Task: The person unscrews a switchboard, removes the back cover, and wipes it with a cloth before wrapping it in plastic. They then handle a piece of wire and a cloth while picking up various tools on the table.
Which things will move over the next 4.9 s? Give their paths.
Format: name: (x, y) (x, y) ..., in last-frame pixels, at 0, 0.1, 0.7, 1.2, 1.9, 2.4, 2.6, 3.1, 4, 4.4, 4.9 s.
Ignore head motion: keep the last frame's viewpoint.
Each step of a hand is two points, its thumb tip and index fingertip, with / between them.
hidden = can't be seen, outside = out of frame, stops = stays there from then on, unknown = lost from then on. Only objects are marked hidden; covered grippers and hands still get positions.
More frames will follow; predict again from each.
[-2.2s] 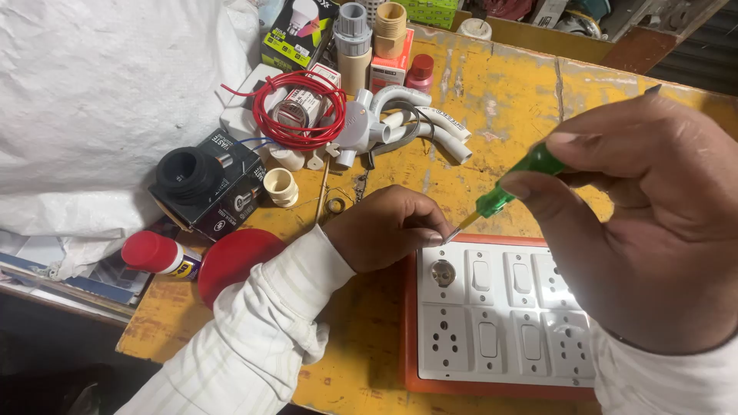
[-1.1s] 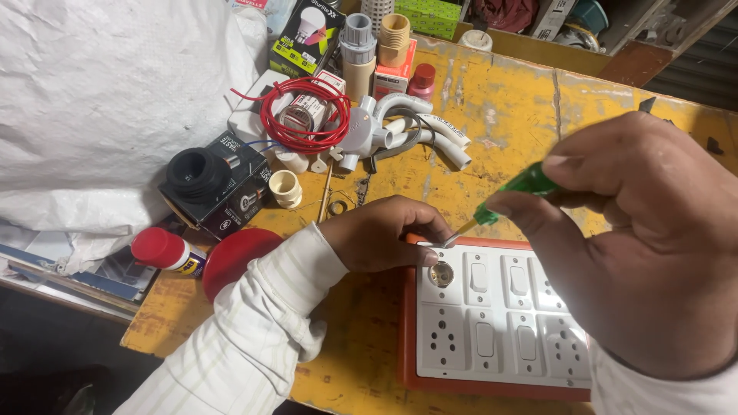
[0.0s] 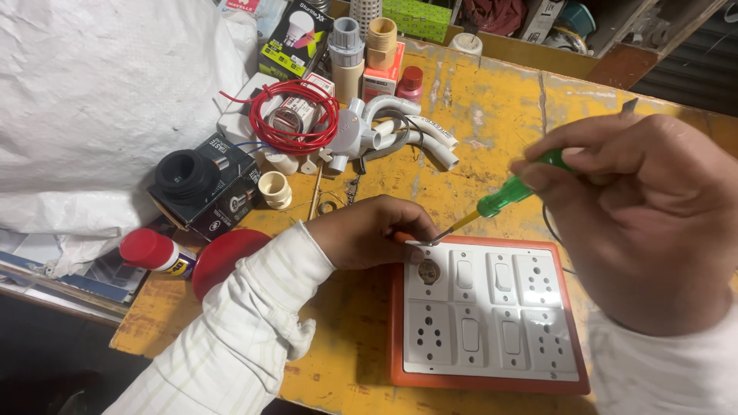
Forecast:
green-handled screwdriver: (500, 197) (501, 195) (503, 201) (488, 198) (493, 200) (492, 201) (493, 202) (495, 204) (486, 201) (490, 202) (486, 212)
right hand: (536, 167)/(579, 165) (541, 167)/(576, 157) (543, 173)/(580, 177) (506, 190)/(552, 166) (521, 182)/(574, 157) (522, 178)/(572, 160) (525, 182)/(574, 162) (528, 187)/(580, 163) (508, 189)/(554, 173) (511, 192)/(571, 162) (527, 217)/(555, 177)

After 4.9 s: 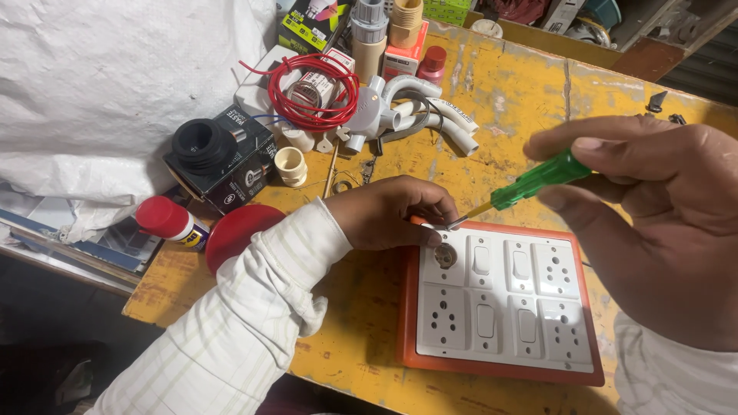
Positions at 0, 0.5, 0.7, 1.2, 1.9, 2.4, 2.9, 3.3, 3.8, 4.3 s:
right hand: (561, 197)/(599, 155) (563, 172)/(619, 155) (557, 166)/(617, 164) (560, 187)/(622, 161) (538, 178)/(584, 181) (544, 192)/(587, 188) (548, 185)/(596, 190) (547, 171)/(596, 178) (527, 184)/(578, 169) (536, 181)/(580, 171)

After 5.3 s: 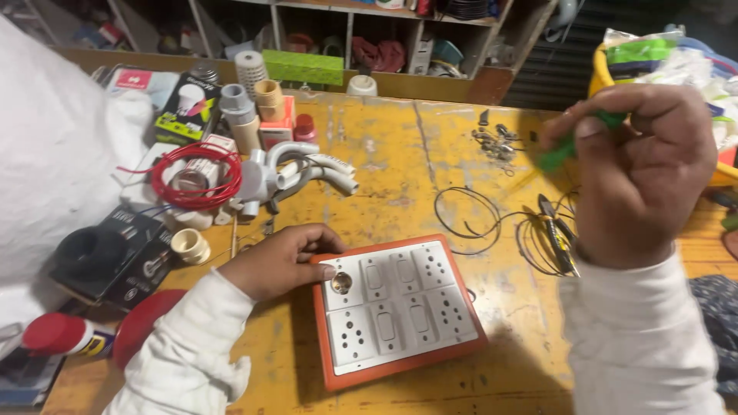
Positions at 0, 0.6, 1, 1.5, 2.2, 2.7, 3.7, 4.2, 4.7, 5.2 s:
green-handled screwdriver: (553, 157) hidden hidden hidden hidden hidden (483, 278) (465, 344) (472, 245) (456, 250)
white switchboard in orange box: (397, 307) (382, 313) (365, 313) (398, 315) (408, 308) (408, 308) (408, 309) (401, 307) (409, 317) (410, 317)
left hand: (332, 274)/(342, 256) (318, 264)/(325, 257) (297, 264)/(305, 262) (331, 259)/(337, 256) (341, 229)/(341, 229) (304, 322)/(291, 294) (363, 401)/(346, 370) (361, 401)/(341, 370) (358, 378)/(350, 350) (353, 368)/(356, 351)
right hand: (581, 127)/(588, 127) (645, 250)/(642, 246) (641, 257)/(636, 255) (603, 231)/(604, 228) (581, 221)/(588, 219) (598, 206)/(599, 206) (448, 277)/(447, 269) (439, 335)/(434, 326) (451, 249)/(443, 245) (444, 254)/(437, 250)

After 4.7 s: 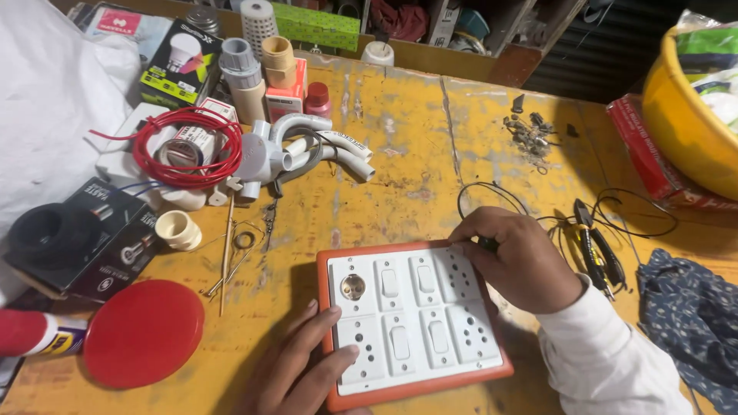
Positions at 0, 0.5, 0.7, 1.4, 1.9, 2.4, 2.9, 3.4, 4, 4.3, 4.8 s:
green-handled screwdriver: (490, 244) (473, 250) (470, 243) (571, 252) (563, 250) (602, 206) (504, 209) (491, 227) (488, 230) (493, 233) (507, 240)
white switchboard in orange box: (414, 319) (414, 321) (416, 315) (419, 323) (421, 325) (434, 361) (418, 316) stops
left hand: (355, 388)/(347, 357) (351, 378)/(354, 358) (368, 408)/(353, 358) outside/(352, 359) outside/(353, 359) (383, 349)/(365, 307) (463, 245)/(465, 230) (466, 247)/(464, 238) (461, 243)/(462, 239) (461, 244)/(465, 237) (463, 242)/(470, 233)
right hand: (466, 248)/(457, 243) (458, 254)/(451, 248) (454, 252)/(449, 241) (447, 249)/(464, 249) (438, 247)/(464, 255) (618, 173)/(659, 144) (496, 195)/(552, 157) (493, 212)/(530, 186) (491, 215)/(529, 189) (496, 216)/(531, 189) (522, 226)/(550, 217)

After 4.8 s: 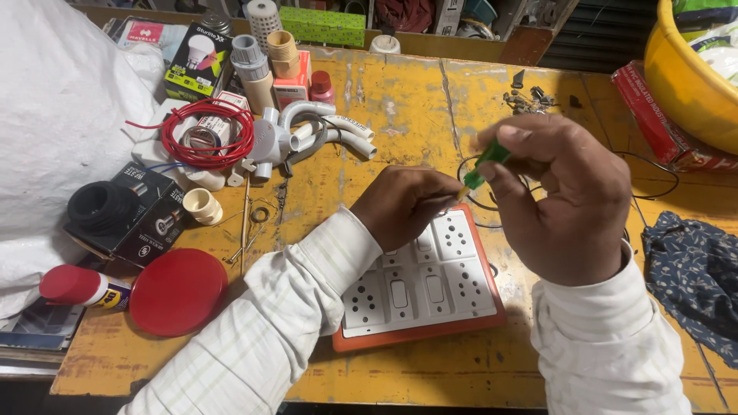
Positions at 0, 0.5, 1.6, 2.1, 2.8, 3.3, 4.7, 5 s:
green-handled screwdriver: (476, 176) (481, 182) (480, 185) (476, 187) (472, 189) (473, 182) (491, 188) (491, 188)
left hand: (454, 200)/(461, 192) (461, 203)/(462, 192) (464, 206)/(465, 194) (464, 206)/(468, 197) (427, 193)/(455, 179) (426, 202)/(451, 186) (456, 202)/(462, 199) (457, 204)/(461, 200)
right hand: (489, 164)/(510, 150) (496, 160)/(511, 152) (481, 146)/(516, 149) (478, 162)/(515, 157) (489, 162)/(518, 162) (490, 162)/(516, 152) (506, 175)/(549, 169) (507, 175)/(550, 169)

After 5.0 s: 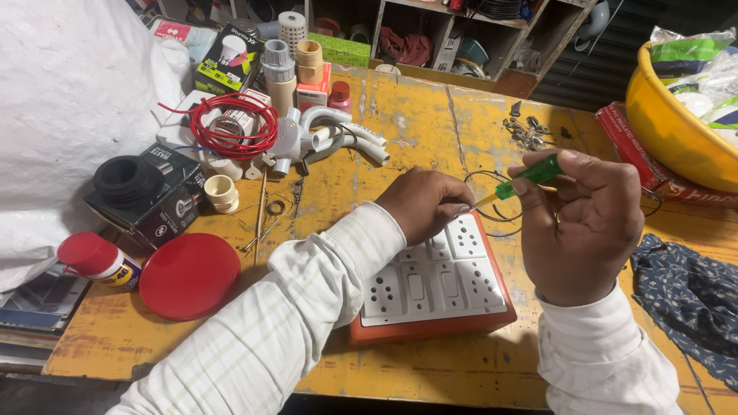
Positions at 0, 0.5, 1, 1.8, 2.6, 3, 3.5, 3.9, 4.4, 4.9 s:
green-handled screwdriver: (507, 189) (497, 189) (504, 196) (507, 191) (526, 297) (532, 279) (530, 311) (532, 314) (531, 312) (537, 313)
white switchboard in orange box: (429, 271) (428, 271) (428, 270) (427, 270) (424, 275) (429, 281) (393, 226) (400, 239) (406, 245) (411, 246)
left hand: (467, 210)/(470, 207) (465, 210)/(468, 209) (438, 206)/(462, 209) (445, 209)/(462, 211) (444, 275)/(418, 217) (465, 245)/(439, 191) (448, 220)/(482, 148) (465, 225)/(477, 171) (468, 234)/(488, 179) (470, 235)/(493, 181)
right hand: (522, 179)/(563, 172) (518, 179)/(542, 172) (516, 169)/(546, 175) (533, 170)/(561, 170) (544, 316)/(549, 321) (543, 297)/(553, 303) (525, 336)/(531, 303) (523, 326)/(534, 302) (526, 334)/(537, 307) (536, 333)/(542, 310)

